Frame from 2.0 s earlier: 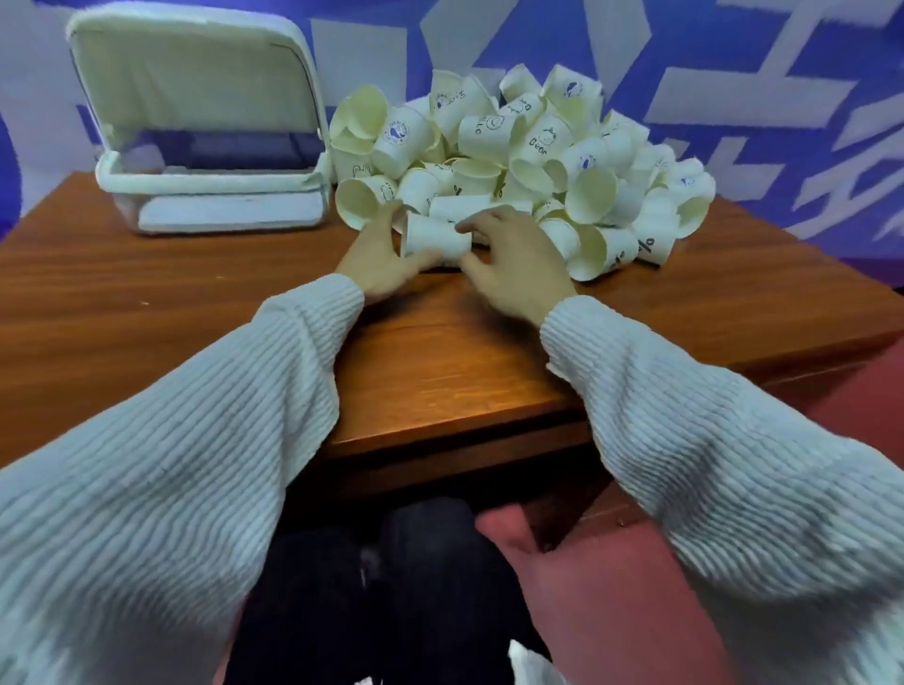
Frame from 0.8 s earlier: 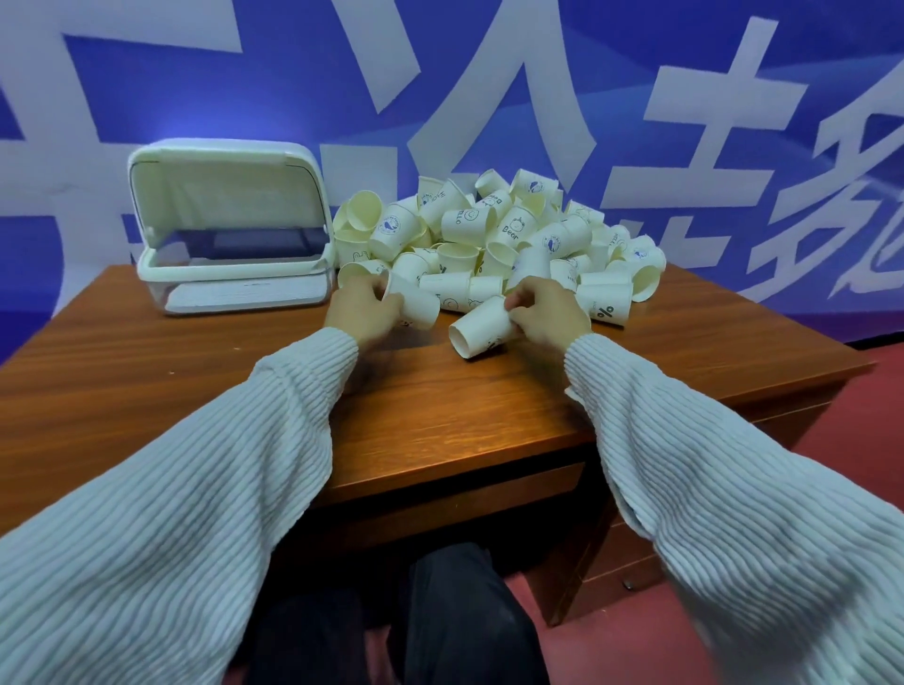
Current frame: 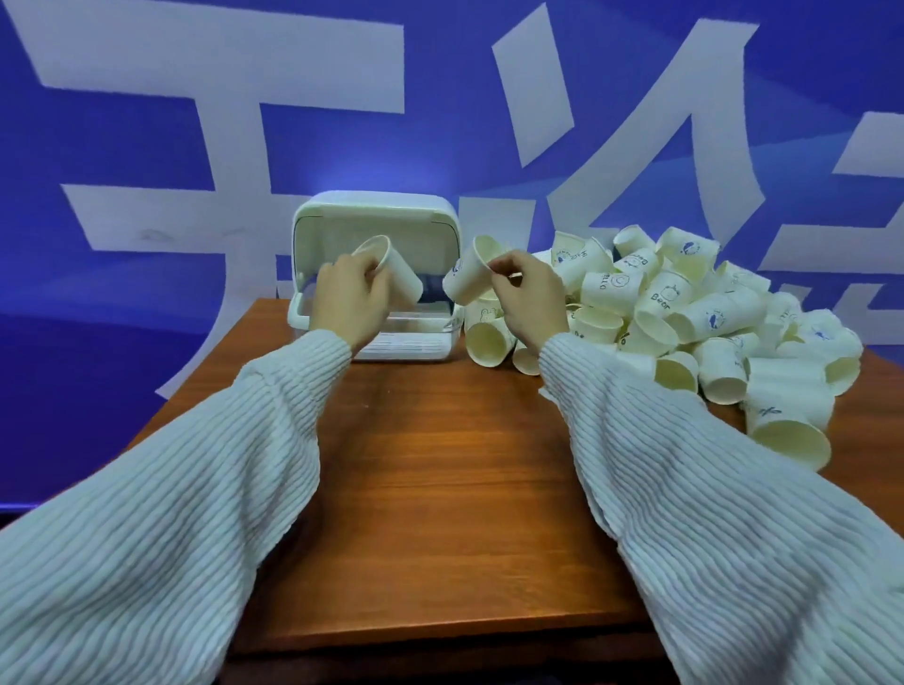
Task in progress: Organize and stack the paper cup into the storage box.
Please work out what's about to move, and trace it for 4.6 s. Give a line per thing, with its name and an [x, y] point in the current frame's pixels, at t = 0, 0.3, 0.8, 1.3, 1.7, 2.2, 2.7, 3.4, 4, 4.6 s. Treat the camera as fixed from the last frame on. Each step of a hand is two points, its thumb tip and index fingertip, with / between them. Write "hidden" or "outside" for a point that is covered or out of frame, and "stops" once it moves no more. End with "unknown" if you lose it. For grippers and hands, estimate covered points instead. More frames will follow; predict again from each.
white paper cup: [390, 271] [385, 256] [429, 255] [442, 296] [433, 297] [433, 297] [433, 297] [433, 297] hidden hidden
white paper cup: [473, 270] [431, 299] [436, 317] hidden hidden hidden hidden hidden hidden hidden
white paper cup: [489, 339] [489, 339] [489, 339] [489, 339] [489, 339] [488, 347] [480, 350] [386, 249] [392, 252] [437, 296]
white paper cup: hidden hidden hidden hidden hidden hidden [535, 285] [458, 243] [427, 303] hidden
left hand: [381, 270]/[384, 277] [370, 262]/[369, 269] [410, 255]/[412, 257] [450, 310]/[449, 321] [478, 333]/[484, 320] [475, 323]/[473, 322] [467, 323]/[462, 322] [353, 235]/[363, 247] [357, 239]/[357, 228] [413, 282]/[413, 282]
right hand: [499, 277]/[488, 271] [446, 286]/[431, 285] [487, 278]/[473, 272] [519, 315]/[510, 314] [525, 348]/[529, 331] [535, 323]/[534, 319] [504, 327]/[502, 307] [473, 253]/[466, 249] [443, 291]/[430, 289] [497, 285]/[489, 272]

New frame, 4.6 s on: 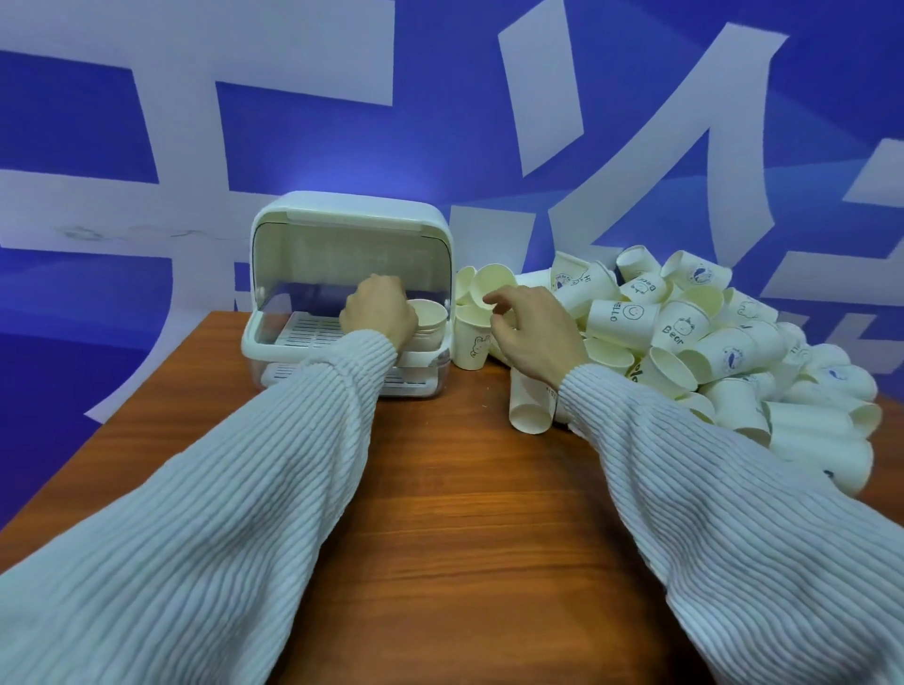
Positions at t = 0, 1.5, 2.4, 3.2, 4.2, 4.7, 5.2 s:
white paper cup with blue logo: hidden [694, 403] [351, 269] [364, 257] [428, 314] [401, 314] hidden
white paper cup with percent print: hidden [788, 442] [435, 270] [415, 312] hidden hidden hidden
white paper cup with Deer print: [472, 336] [472, 336] [472, 336] [472, 336] [472, 336] [485, 338] [485, 264]
white paper cup: [493, 285] [493, 285] [493, 285] [493, 285] [493, 285] [493, 290] [524, 236]
left hand: [396, 304]/[397, 303] [684, 375]/[670, 394] [308, 253]/[325, 274] [327, 236]/[332, 224] [411, 280]/[399, 272] [461, 328]/[459, 329] [478, 271]/[464, 268]
right hand: [497, 314]/[487, 297] [827, 418]/[819, 420] [472, 259]/[467, 273] [443, 308]/[439, 303] [521, 286]/[506, 277] [525, 310]/[515, 309] [537, 248]/[533, 247]

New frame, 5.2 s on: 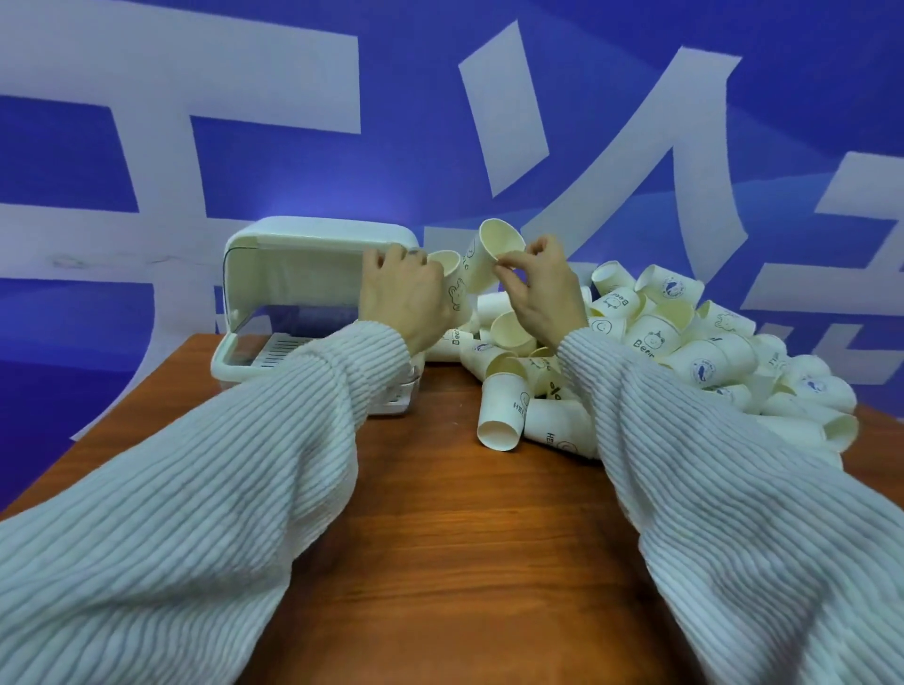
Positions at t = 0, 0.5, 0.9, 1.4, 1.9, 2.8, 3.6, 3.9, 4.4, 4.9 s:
white paper cup with Deer print: [446, 282] [332, 251] [320, 262] [380, 289] [395, 325] [387, 328] hidden hidden hidden hidden
white paper cup: [490, 254] [387, 283] [379, 331] hidden hidden hidden hidden hidden hidden hidden
white paper cup: [503, 411] [503, 411] [503, 411] [503, 411] [503, 411] [504, 412] [445, 290] [336, 244] [292, 267] [361, 265]
white paper cup with HELLO print: [561, 427] hidden hidden hidden hidden [557, 421] [519, 313] [452, 271] [387, 318] hidden
left hand: [439, 290]/[427, 287] [312, 261]/[304, 256] [296, 271]/[288, 261] [366, 288]/[362, 282] [366, 344]/[366, 335] [524, 410]/[491, 367] [462, 308]/[421, 257] [361, 276]/[294, 209] [319, 288]/[260, 238] [378, 281]/[339, 227]
right hand: [499, 266]/[497, 265] [403, 279]/[397, 276] [385, 330]/[371, 331] [426, 305]/[415, 301] [455, 314]/[448, 305] [574, 451]/[585, 409] [520, 350]/[553, 298] [444, 293]/[473, 232] [382, 330]/[373, 279] [403, 316]/[405, 244]

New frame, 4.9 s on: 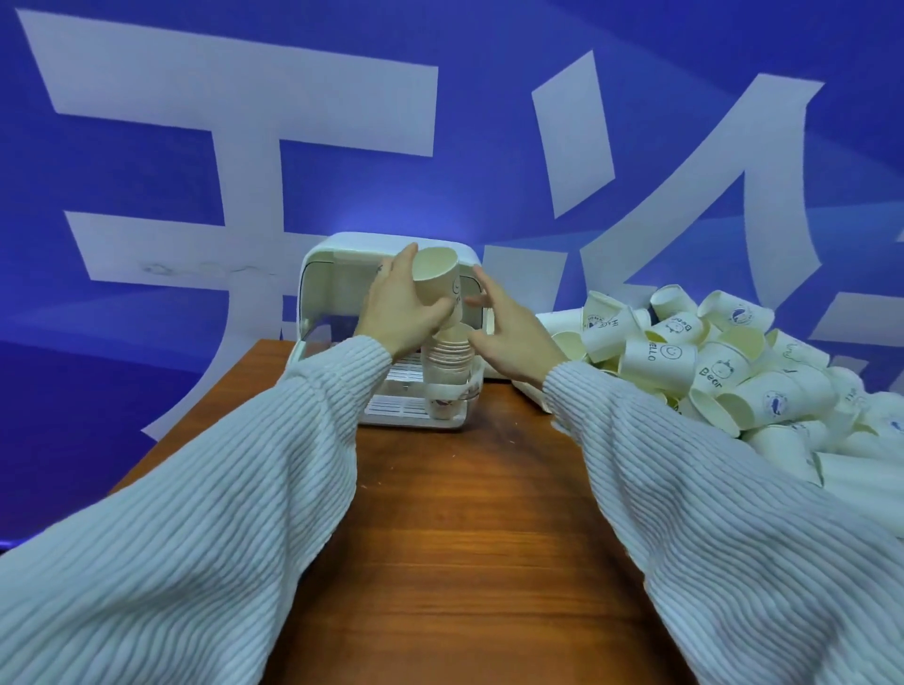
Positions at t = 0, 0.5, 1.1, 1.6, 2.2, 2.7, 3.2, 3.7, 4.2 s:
white paper cup: [436, 282] [449, 311] [462, 344] [462, 344] hidden hidden hidden hidden hidden
white printed paper cup: [679, 511] [679, 511] [720, 508] [688, 446] [421, 287] [383, 291] [463, 323] [451, 329] [451, 329]
white paper cup: hidden hidden [725, 429] [740, 462] [514, 289] [446, 338] hidden hidden hidden
left hand: [449, 298]/[413, 245] [488, 325]/[452, 312] [732, 505]/[696, 422] [703, 474]/[657, 408] [438, 290]/[390, 244] [398, 299]/[354, 249] [478, 334]/[449, 298] [573, 379]/[571, 354] [627, 404]/[618, 410]
right hand: [470, 333]/[475, 263] [545, 342]/[544, 287] [768, 431]/[759, 426] [758, 438]/[768, 438] [550, 278]/[552, 282] [474, 327]/[467, 327] [498, 327]/[481, 328] [702, 338]/[696, 349] [702, 368]/[700, 375]

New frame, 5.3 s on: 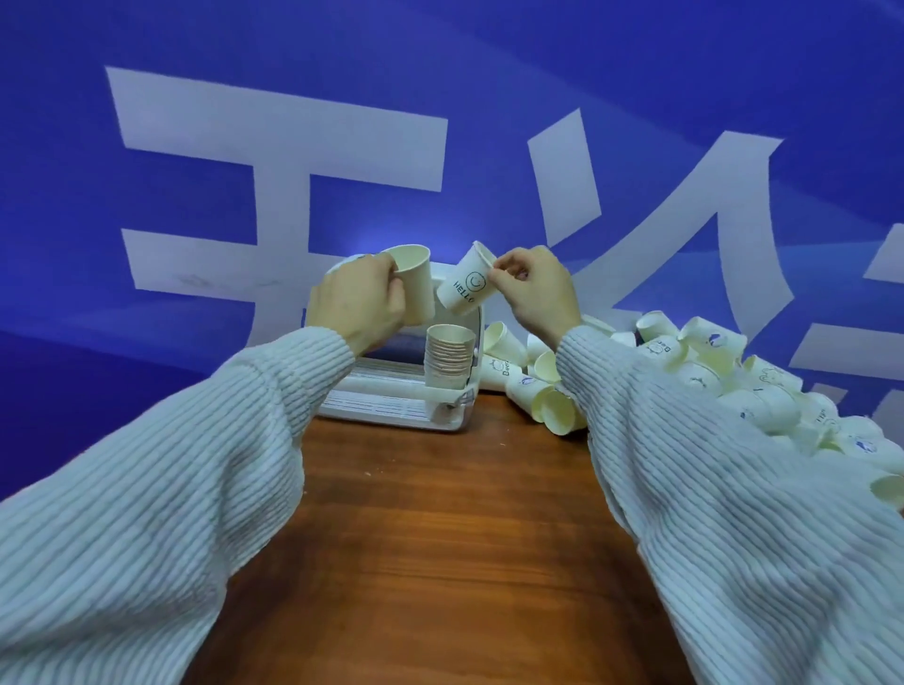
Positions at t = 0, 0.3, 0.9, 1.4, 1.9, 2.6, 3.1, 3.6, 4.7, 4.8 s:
white paper cup with percent print: [410, 282] [393, 293] [434, 285] [461, 335] [453, 333] [453, 333] hidden hidden hidden hidden
white paper cup with HELLO print: [468, 278] [446, 310] [450, 337] hidden hidden hidden hidden hidden hidden hidden
white printed paper cup: hidden hidden hidden hidden [608, 404] [627, 418] [553, 291] [419, 243] [454, 288] [453, 290]
white paper cup with percent print: [656, 434] [656, 434] [656, 434] [656, 434] [656, 434] [662, 440] [616, 328] [481, 275] [451, 332] [452, 332]
left hand: [391, 277]/[389, 282] [372, 289]/[372, 294] [417, 282]/[414, 288] [449, 329]/[435, 344] [564, 358]/[549, 347] [605, 422]/[623, 394] [564, 312]/[535, 277] [438, 256]/[386, 204] [467, 294]/[437, 255] [467, 300]/[437, 261]
right hand: [493, 268]/[492, 274] [455, 305]/[456, 308] [469, 317]/[467, 307] [519, 326]/[517, 313] [649, 370]/[638, 363] [674, 430]/[668, 427] [639, 329]/[633, 332] [510, 268]/[499, 275] [474, 331]/[471, 331] [476, 333]/[471, 332]

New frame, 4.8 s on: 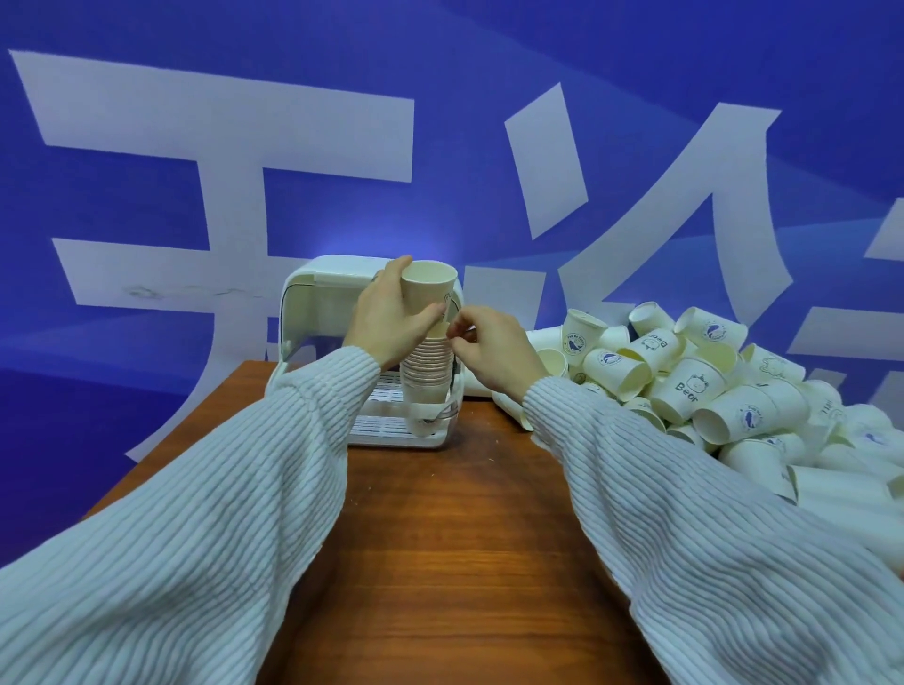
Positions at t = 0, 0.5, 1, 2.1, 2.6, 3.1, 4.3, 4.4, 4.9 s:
white printed paper cup: [427, 294] [442, 334] [431, 337] [431, 337] [431, 337] hidden hidden hidden hidden
white paper cup: [592, 470] [592, 470] [592, 470] [728, 469] [569, 365] [361, 272] [426, 328] [418, 322] [433, 304]
white paper cup with percent print: hidden hidden hidden [887, 508] [647, 389] [444, 292] hidden hidden hidden
stack of nested paper cups: [427, 381] [427, 381] [427, 381] [427, 381] [427, 381] [427, 381] [419, 367] [415, 361] [433, 343]
left hand: [443, 305]/[408, 261] [433, 327]/[427, 320] [678, 495]/[668, 438] [729, 487]/[704, 414] [591, 381]/[567, 324] [388, 274]/[340, 239] [446, 353]/[425, 300] [437, 359]/[398, 307] [452, 339]/[411, 312]
right hand: [456, 340]/[450, 339] [523, 348]/[513, 336] [702, 420]/[692, 423] outside [676, 371]/[686, 384] [474, 283]/[470, 287] [469, 338]/[461, 324] [478, 338]/[469, 322] [508, 348]/[500, 334]

